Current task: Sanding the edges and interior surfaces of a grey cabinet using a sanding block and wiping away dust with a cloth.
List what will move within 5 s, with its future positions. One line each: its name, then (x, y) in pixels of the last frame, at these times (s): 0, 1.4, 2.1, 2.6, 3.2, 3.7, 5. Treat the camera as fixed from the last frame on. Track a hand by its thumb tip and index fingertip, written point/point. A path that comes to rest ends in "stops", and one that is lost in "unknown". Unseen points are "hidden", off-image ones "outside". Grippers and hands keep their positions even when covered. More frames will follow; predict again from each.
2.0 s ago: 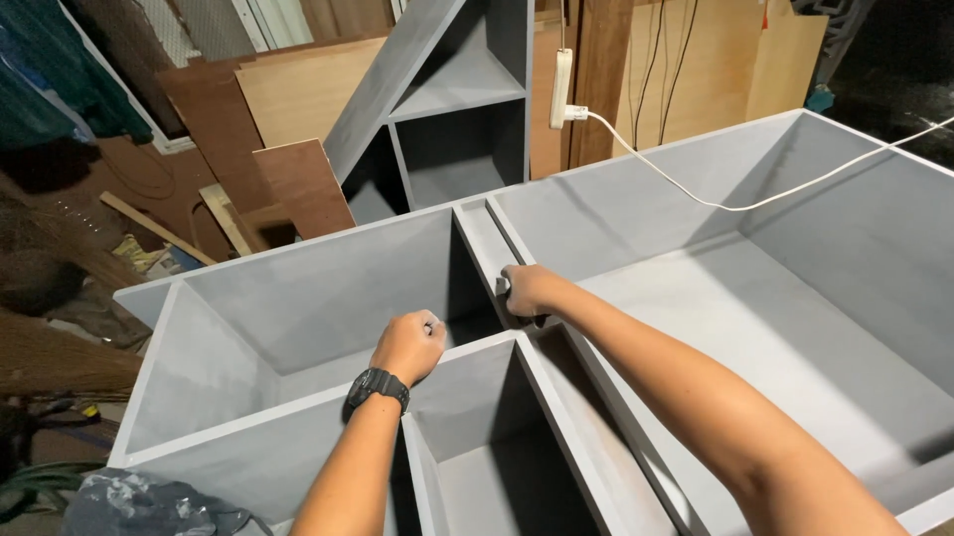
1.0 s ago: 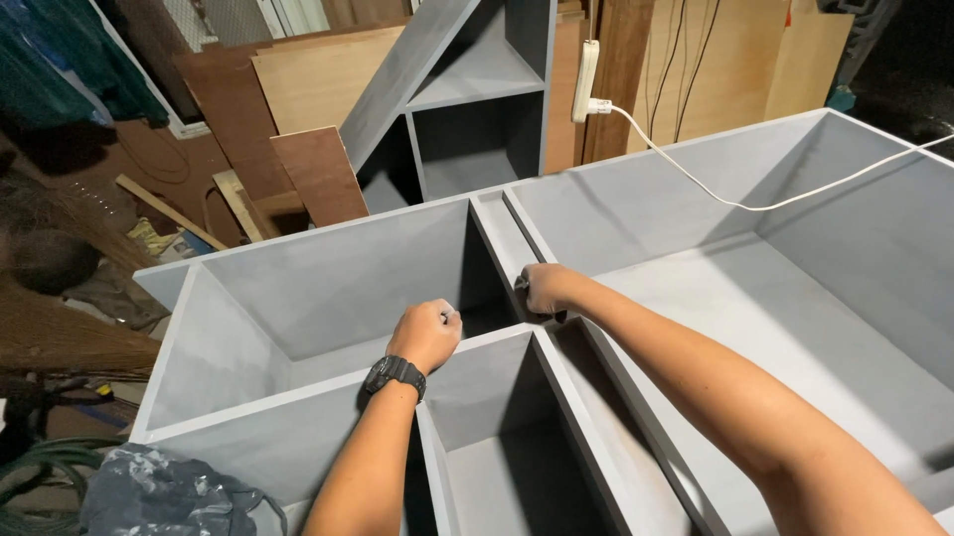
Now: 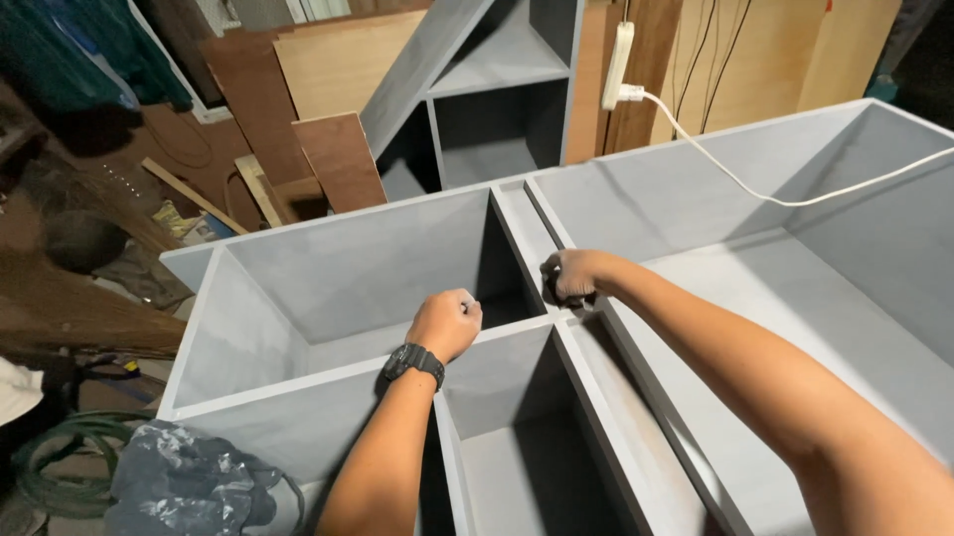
folded dark sandpaper: (552, 271) (544, 271) (562, 252) (555, 265) (564, 263) hidden hidden
right hand: (561, 308)/(548, 279) (558, 301)/(541, 278) (571, 288)/(559, 264) (569, 294)/(558, 266) (584, 274)/(582, 273) stops

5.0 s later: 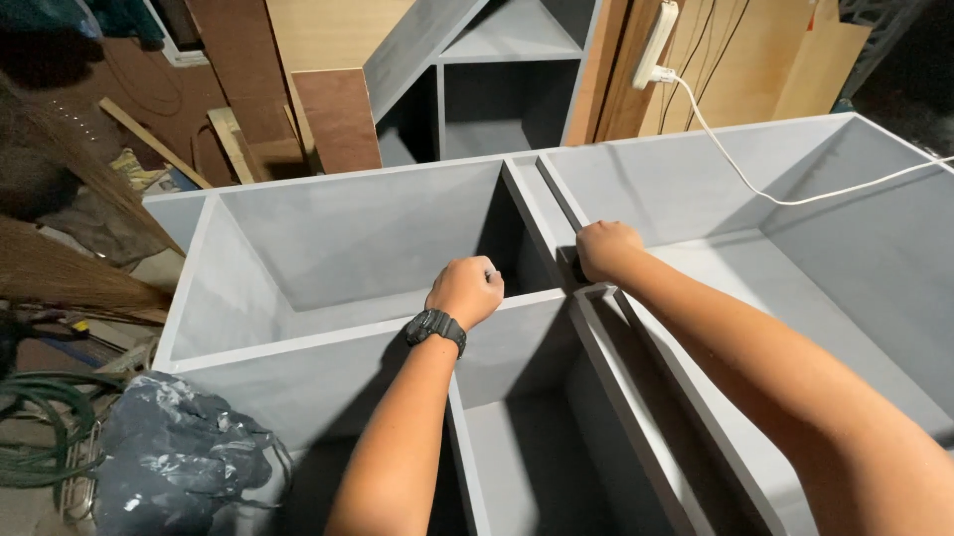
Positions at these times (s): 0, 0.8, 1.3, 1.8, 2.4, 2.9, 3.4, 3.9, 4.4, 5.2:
folded dark sandpaper: hidden hidden hidden (590, 246) (578, 217) (586, 237) (554, 186) (585, 242) (540, 165) (618, 237)
right hand: (596, 250)/(599, 254) (607, 249)/(606, 251) (599, 248)/(600, 249) (609, 262)/(607, 259) (589, 230)/(588, 219) (601, 259)/(599, 245) (567, 201)/(568, 191) (604, 260)/(601, 250) (555, 180)/(557, 175) (634, 254)/(636, 252)

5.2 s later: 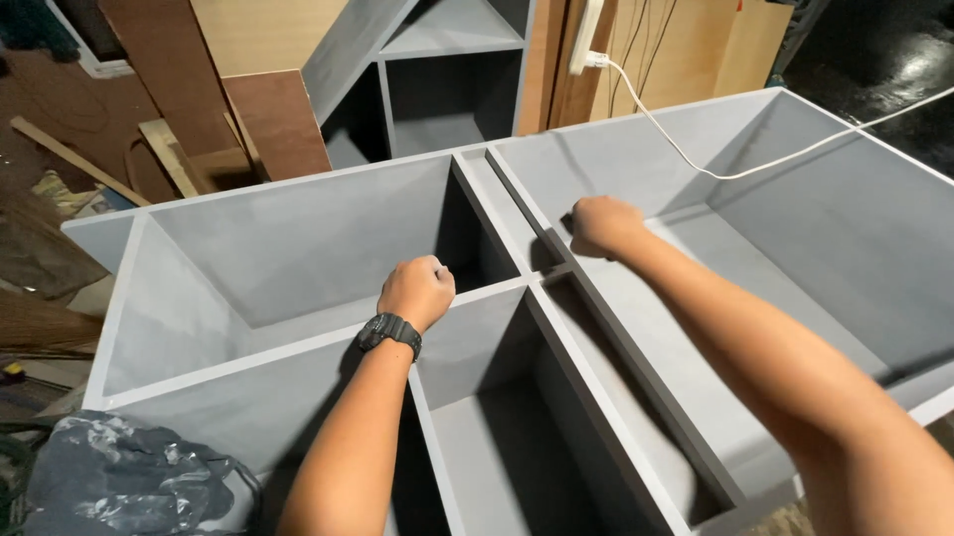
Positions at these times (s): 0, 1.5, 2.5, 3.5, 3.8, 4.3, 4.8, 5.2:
folded dark sandpaper: (569, 222) (703, 425) (702, 425) (710, 430) (711, 428) (714, 411) (611, 271) (558, 273)
left hand: (438, 270)/(437, 297) (556, 276)/(547, 248) (565, 284)/(564, 248) (549, 280)/(543, 285) (562, 277)/(543, 288) (505, 281)/(489, 277) (488, 267)/(482, 273) (492, 268)/(482, 282)
right hand: (586, 237)/(588, 235) (707, 434)/(687, 412) (709, 433)/(683, 416) (716, 437)/(696, 419) (715, 436)/(696, 415) (728, 427)/(706, 401) (608, 289)/(613, 284) (557, 283)/(566, 274)

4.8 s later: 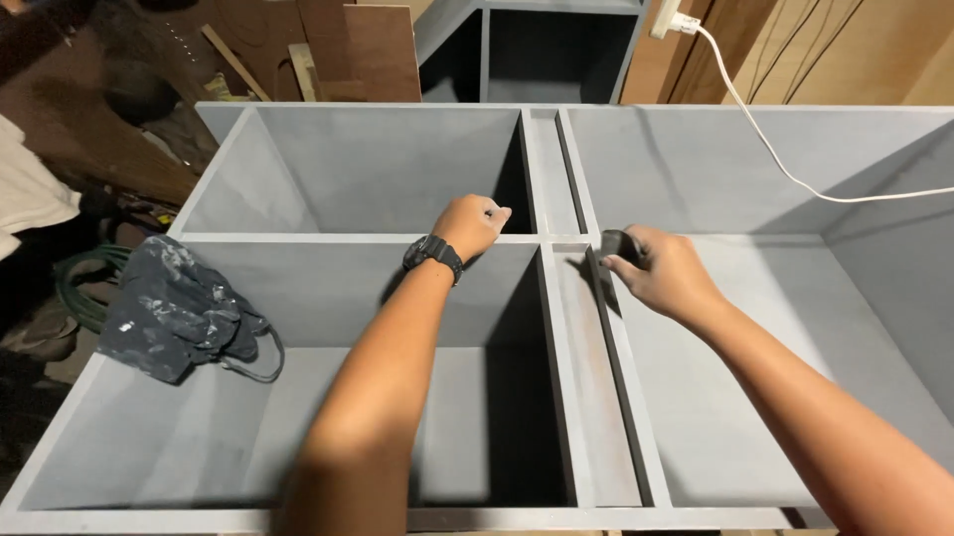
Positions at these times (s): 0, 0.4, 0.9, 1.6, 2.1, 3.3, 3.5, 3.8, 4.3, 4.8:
folded dark sandpaper: (620, 247) (571, 239) (568, 235) (568, 238) (568, 242) (564, 246) (560, 247) (559, 247) (567, 246) (573, 243)
left hand: (502, 213)/(499, 221) (504, 215)/(497, 229) (500, 214)/(494, 230) (496, 217)/(492, 232) (501, 224)/(495, 237) stops
right hand: (612, 264)/(619, 261) (568, 249)/(579, 242) (566, 248)/(579, 237) (562, 251)/(575, 238) (561, 249)/(575, 237) (562, 253)/(573, 241) (560, 257)/(566, 243) (563, 257)/(567, 244) (572, 256)/(577, 242) (570, 252)/(579, 239)

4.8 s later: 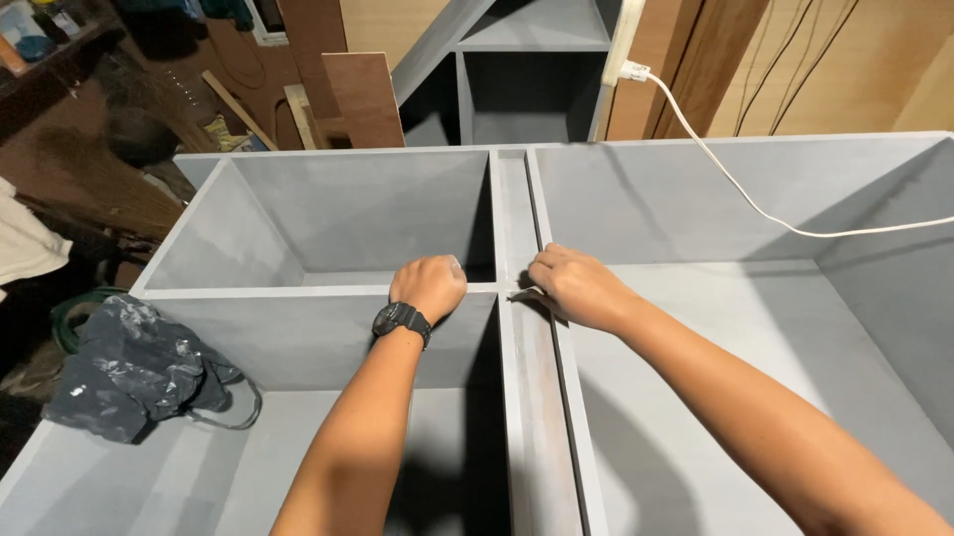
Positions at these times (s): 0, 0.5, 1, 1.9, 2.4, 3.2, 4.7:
right hand: (531, 299)/(539, 286) (521, 300)/(534, 288) (529, 298)/(542, 287) (543, 298)/(545, 289) (533, 311)/(541, 300) (552, 302)/(548, 295) (553, 297)/(551, 296)

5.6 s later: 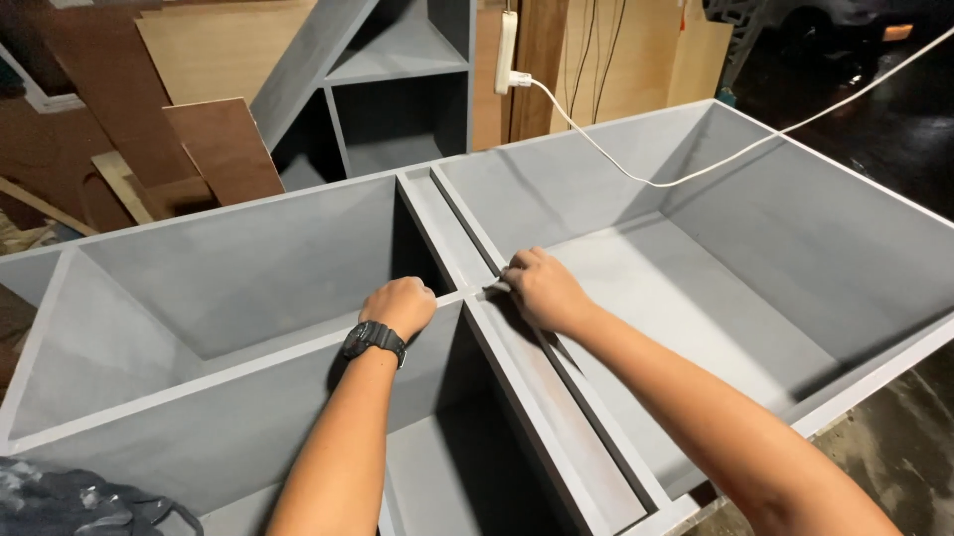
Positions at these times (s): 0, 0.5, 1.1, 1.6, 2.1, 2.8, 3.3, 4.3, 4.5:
folded dark sandpaper: (505, 280) (511, 277) (518, 273) (609, 282) (608, 294) (589, 291) (577, 295) (516, 252) (529, 253)
left hand: (421, 292)/(422, 305) (422, 291)/(423, 306) (422, 292)/(425, 308) (436, 281)/(445, 273) (511, 306)/(486, 284) (458, 323)/(427, 293) (416, 350)/(423, 299) (254, 426)/(239, 365) (304, 392)/(272, 349)
right hand: (514, 290)/(513, 287) (519, 288)/(507, 275) (523, 266)/(516, 263) (608, 292)/(603, 291) (611, 298)/(605, 304) (594, 294)/(588, 299) (581, 299)/(569, 303) (525, 260)/(524, 267) (536, 262)/(533, 268)

